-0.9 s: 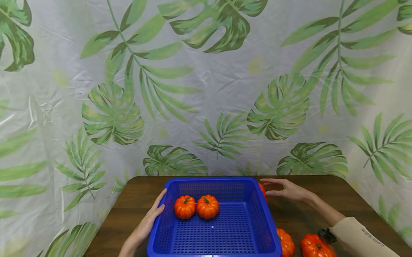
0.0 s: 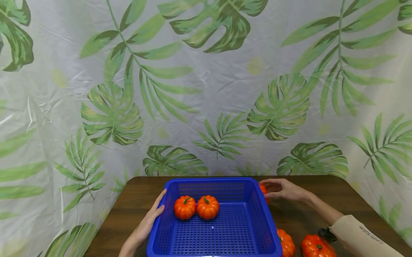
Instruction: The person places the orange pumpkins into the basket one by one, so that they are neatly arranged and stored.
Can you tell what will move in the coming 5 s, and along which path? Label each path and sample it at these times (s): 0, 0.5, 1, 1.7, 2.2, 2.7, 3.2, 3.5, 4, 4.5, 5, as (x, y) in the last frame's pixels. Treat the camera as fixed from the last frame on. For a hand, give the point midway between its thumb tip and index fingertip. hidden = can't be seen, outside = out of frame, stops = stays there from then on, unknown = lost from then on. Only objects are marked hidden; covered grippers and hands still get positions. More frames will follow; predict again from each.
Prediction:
small orange pumpkin: (263, 192) (264, 194) (266, 196) (268, 195) (269, 195) (273, 197) (275, 197) (275, 196) (275, 196) (275, 196) (277, 193)
right hand: (265, 188) (268, 187) (267, 190) (272, 189) (273, 191) (274, 191) (276, 190) (277, 189) (279, 191) (278, 192) (281, 189)

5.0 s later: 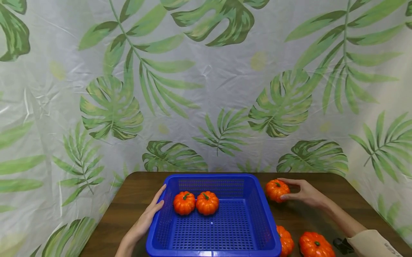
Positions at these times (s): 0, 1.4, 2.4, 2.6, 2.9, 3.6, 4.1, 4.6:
small orange pumpkin: (277, 191) (259, 175) (235, 192) (234, 195) (232, 198) (230, 202) stops
right hand: (281, 186) (264, 172) (239, 188) (237, 191) (234, 195) (232, 199) (231, 197) (229, 194)

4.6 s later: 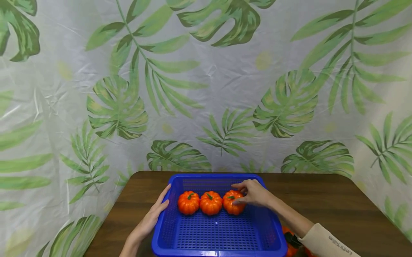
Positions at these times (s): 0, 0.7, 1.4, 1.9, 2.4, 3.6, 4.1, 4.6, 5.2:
small orange pumpkin: (311, 253) (311, 253) (311, 253) (311, 253) (311, 253) (311, 253) (322, 252) (322, 249) (314, 229)
right hand: (234, 194) (244, 183) (285, 191) (302, 208) (323, 233) (329, 244) (323, 242) (323, 236) (315, 218)

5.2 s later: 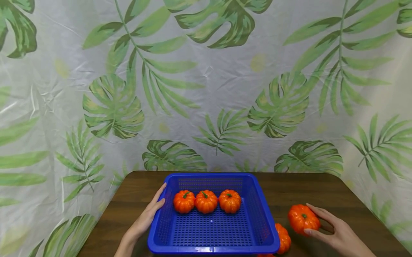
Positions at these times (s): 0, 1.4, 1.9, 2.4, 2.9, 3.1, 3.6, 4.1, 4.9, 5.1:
small orange pumpkin: (304, 220) (254, 196) (239, 198) (225, 201) (210, 206) (209, 206) (199, 204) (189, 209) (186, 224) (186, 226)
right hand: (306, 215) (259, 190) (242, 192) (227, 194) (214, 200) (212, 199) (202, 197) (193, 203) (188, 216) (189, 218)

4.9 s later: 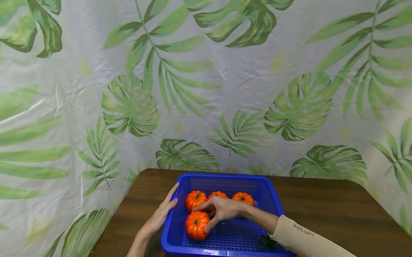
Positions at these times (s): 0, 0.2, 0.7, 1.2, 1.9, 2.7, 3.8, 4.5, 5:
right hand: (201, 218) (201, 220) (200, 222) (200, 218) (216, 200) (264, 199) (307, 225) (302, 237) (299, 236)

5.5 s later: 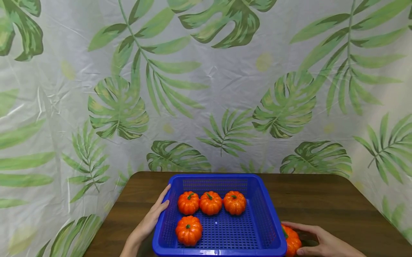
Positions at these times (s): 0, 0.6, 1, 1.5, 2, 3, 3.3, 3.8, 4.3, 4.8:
small orange pumpkin: (290, 241) (294, 239) (295, 237) (296, 236) (294, 228) (281, 190) (271, 188) (243, 202) (232, 213) (228, 215)
blue plastic basket: (218, 216) (218, 216) (218, 216) (218, 216) (218, 216) (220, 215) (222, 214) (225, 212) (229, 211) (231, 210)
left hand: (173, 191) (173, 191) (173, 191) (173, 191) (173, 191) (175, 190) (177, 190) (180, 188) (184, 187) (186, 187)
right hand: (291, 232) (298, 233) (301, 230) (299, 228) (299, 220) (288, 186) (278, 185) (249, 197) (237, 208) (233, 210)

